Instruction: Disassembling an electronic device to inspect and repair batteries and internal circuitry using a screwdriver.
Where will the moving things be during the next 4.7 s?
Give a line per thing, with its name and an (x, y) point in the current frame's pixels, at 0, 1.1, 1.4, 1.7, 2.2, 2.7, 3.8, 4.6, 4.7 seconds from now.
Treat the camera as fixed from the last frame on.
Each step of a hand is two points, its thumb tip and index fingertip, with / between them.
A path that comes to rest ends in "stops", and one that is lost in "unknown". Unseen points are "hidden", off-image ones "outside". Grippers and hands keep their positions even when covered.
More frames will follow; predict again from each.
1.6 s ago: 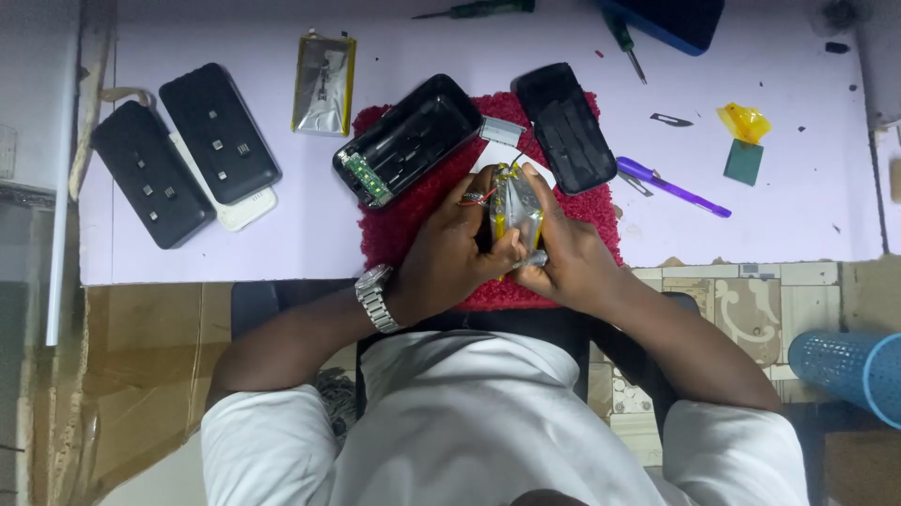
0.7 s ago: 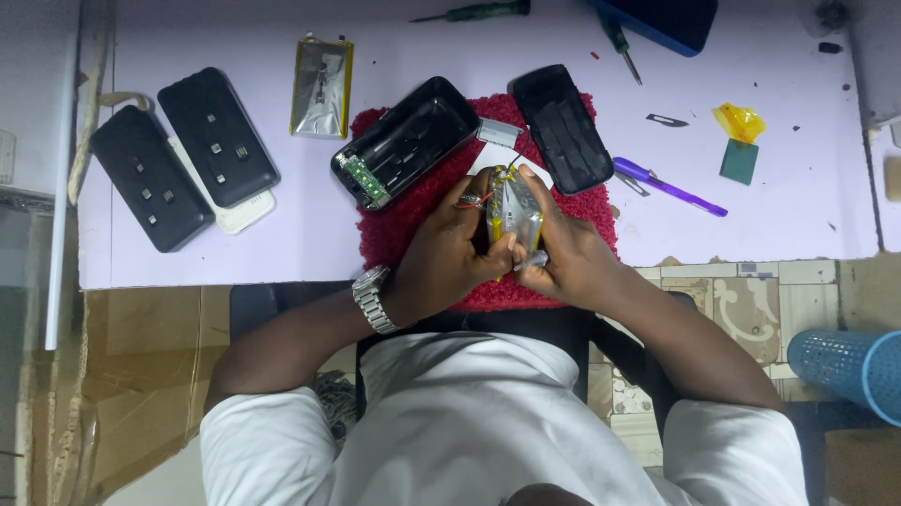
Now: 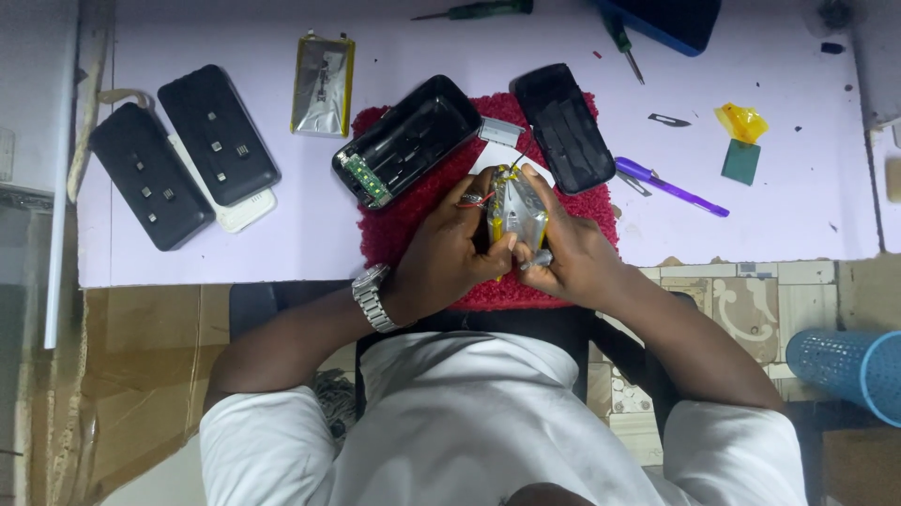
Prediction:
silver pouch battery with yellow edges and leads: (501, 214) (484, 215) (487, 217) (485, 218) (465, 206) (435, 205) (301, 170) (307, 86) (317, 91)
silver pouch battery with thin wire: (524, 215) (541, 224) (544, 226) (553, 226) (573, 239) (578, 250) (586, 258) (536, 246) (535, 246)
small clear-handled screwdriver: (541, 257) (572, 252) (580, 249) (602, 228) (632, 217) (642, 231) (654, 240) (581, 235) (581, 237)
left hand: (515, 236)/(498, 161) (492, 231)/(493, 174) (488, 230)/(490, 201) (490, 225)/(499, 187) (479, 229)/(476, 168) (450, 233)/(443, 166) (286, 166)/(317, 95) (343, 114)/(287, 63) (354, 120)/(303, 71)
right hand: (527, 258)/(532, 175) (544, 247)/(535, 182) (549, 243)/(538, 184) (556, 245)/(532, 194) (563, 257)/(559, 251) (586, 260)/(588, 263) (591, 268)/(589, 268) (545, 266)/(512, 220) (540, 268)/(513, 215)

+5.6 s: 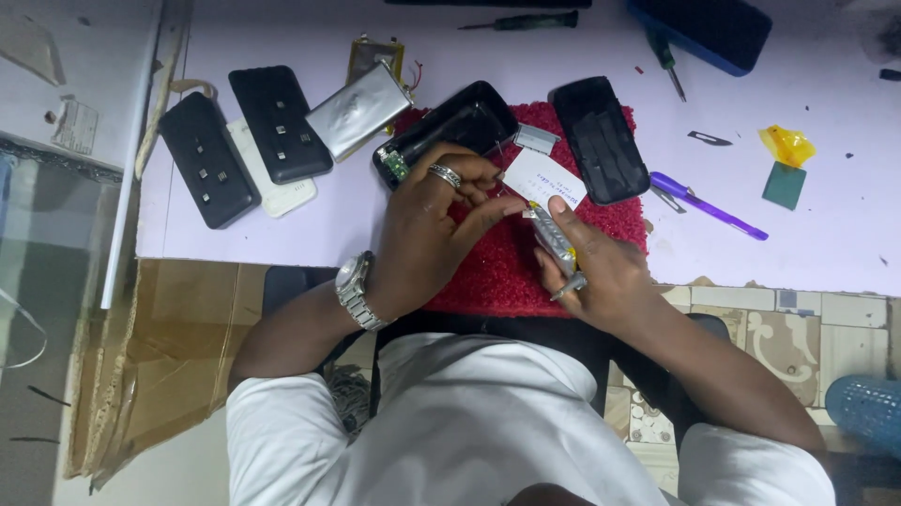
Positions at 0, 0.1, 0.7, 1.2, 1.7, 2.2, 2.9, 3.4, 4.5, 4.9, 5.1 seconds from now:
silver pouch battery with thin wire: (553, 239) (551, 240) (551, 243) (556, 243) (562, 234) (561, 231) (547, 244) (496, 183) (526, 222) (522, 231) (517, 234)
small clear-handled screwdriver: (572, 285) (569, 287) (570, 289) (576, 286) (588, 269) (589, 265) (597, 254) (572, 210) (564, 212) stops
left hand: (520, 208)/(494, 177) (511, 200)/(501, 180) (494, 187)/(502, 175) (423, 151)/(434, 154) (355, 125)/(339, 130) (433, 148)/(438, 131) (547, 249)/(548, 198) (519, 223)/(517, 137) (517, 236)/(562, 182) (533, 252)/(550, 186) (533, 259)/(532, 197)
right hand: (544, 258)/(557, 213) (543, 260)/(556, 215) (543, 261)/(547, 210) (550, 260)/(553, 212) (547, 254)/(559, 206) (544, 255)/(555, 206) (567, 288)/(540, 231) (594, 235)/(594, 211) (595, 242)/(591, 212) (599, 235)/(587, 222) (581, 222)/(570, 224)

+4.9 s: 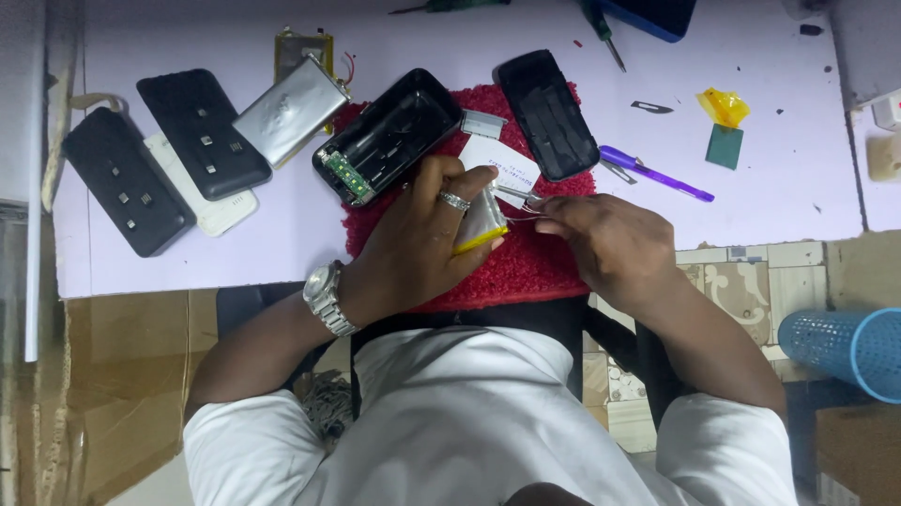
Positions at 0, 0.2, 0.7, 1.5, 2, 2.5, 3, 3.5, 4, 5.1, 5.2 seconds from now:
silver pouch battery with thin wire: (476, 219) (472, 223) (414, 233) (411, 232) (407, 232) stops
left hand: (490, 240)/(498, 170) (491, 247)/(482, 183) (512, 231)/(519, 185) (507, 212)/(501, 220) (504, 210)/(491, 226) (504, 210)/(495, 228) (501, 212)/(492, 231) (499, 208)/(490, 231) (502, 214)/(483, 235) (500, 211)/(488, 228) (501, 213)/(489, 230)
right hand: (554, 214)/(540, 202) (534, 204)/(523, 207) (530, 208)/(541, 214) (524, 213)/(530, 209) (520, 229)/(524, 213) (530, 214)/(531, 207) (533, 220)/(550, 213) (521, 223)/(519, 218) (523, 217)/(540, 218) stops

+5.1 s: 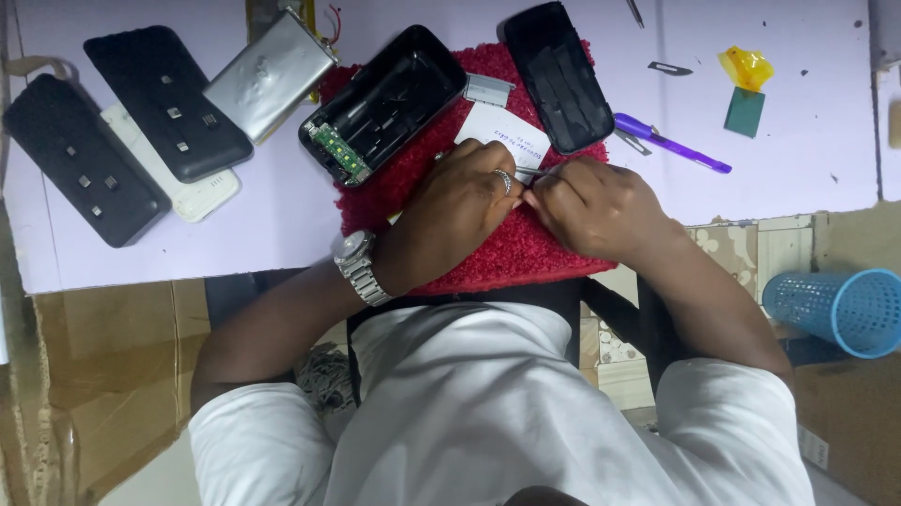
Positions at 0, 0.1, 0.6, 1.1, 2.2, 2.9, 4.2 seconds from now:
silver pouch battery with thin wire: (408, 215) (409, 215) (410, 216) (408, 217) (486, 222) (478, 200) (489, 221)
left hand: (516, 190)/(502, 208) (517, 192)/(503, 210) (521, 190)/(497, 210) (517, 196)/(508, 208) (519, 219)/(542, 202) (511, 204)/(515, 209) (528, 224)/(530, 224)
right hand: (536, 191)/(550, 190) (535, 189)/(555, 192) (535, 206)/(530, 192) (537, 198)/(542, 189) (571, 185)/(571, 212) (552, 194)/(541, 225) (591, 237)/(580, 212)

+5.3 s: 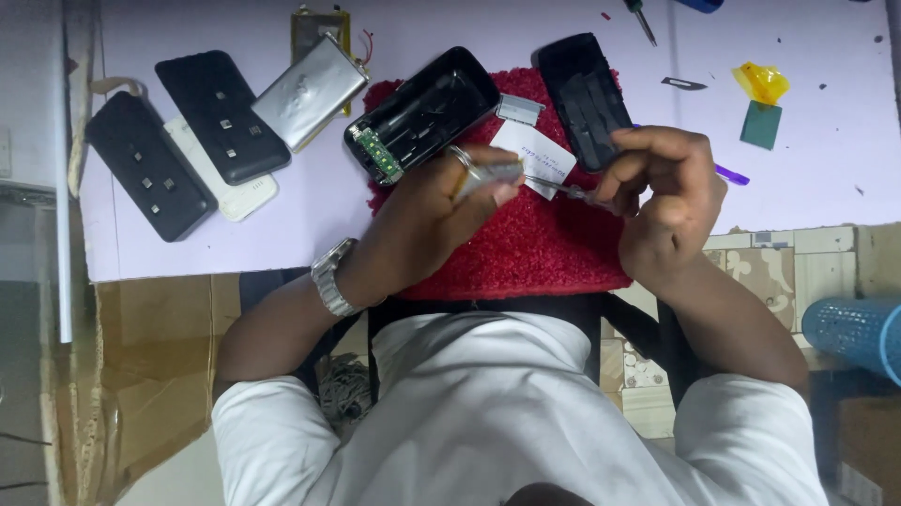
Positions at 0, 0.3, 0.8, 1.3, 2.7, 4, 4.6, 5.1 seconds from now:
silver pouch battery with yellow edges and leads: (310, 93) (310, 93) (319, 79) (337, 93) (601, 185) (596, 217) (581, 208) (577, 219)
silver pouch battery with thin wire: (486, 174) (479, 185) (516, 237) (509, 220) (566, 205) stops
long silver pouch battery with yellow edges: (320, 32) (320, 32) (320, 32) (326, 49) (546, 250) (501, 197) (501, 184) (475, 193)
left hand: (524, 215)/(526, 169) (469, 158)/(497, 115) (337, 128)/(248, 14) (361, 133)/(328, 74) (525, 276)/(523, 206) (501, 181)/(520, 177) (501, 193)/(492, 146) (471, 164)/(460, 166)
right hand: (682, 219)/(623, 132) (508, 234)/(505, 193) (523, 227)/(504, 210) (513, 222)/(508, 206) (687, 152)/(538, 147) (558, 230)/(579, 174) (583, 224)/(590, 212) (584, 191)/(576, 185)

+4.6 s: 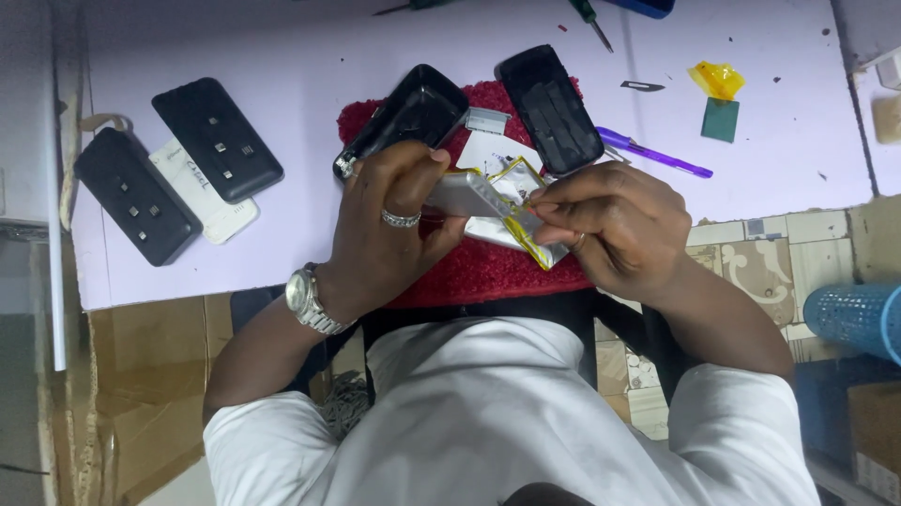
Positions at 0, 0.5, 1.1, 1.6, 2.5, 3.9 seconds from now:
silver pouch battery with yellow edges and leads: (529, 211) (530, 221) (522, 193) (522, 191) (522, 198) (535, 212)
long silver pouch battery with yellow edges: (453, 194) (431, 203) (423, 223) (424, 225) (419, 207) (339, 184)
short red wire with metal tab: (535, 214) hidden hidden hidden (496, 229) (548, 158)
left hand: (462, 202)/(444, 159) (428, 177)/(418, 179) (431, 186)/(436, 222) (433, 193)/(437, 226) (424, 166)/(415, 193) (339, 124)/(332, 184)
right hand: (534, 226)/(540, 215) (533, 195)/(525, 190) (497, 226)/(516, 214) (505, 229)/(513, 218) (501, 232)/(493, 231) (539, 175)/(546, 139)

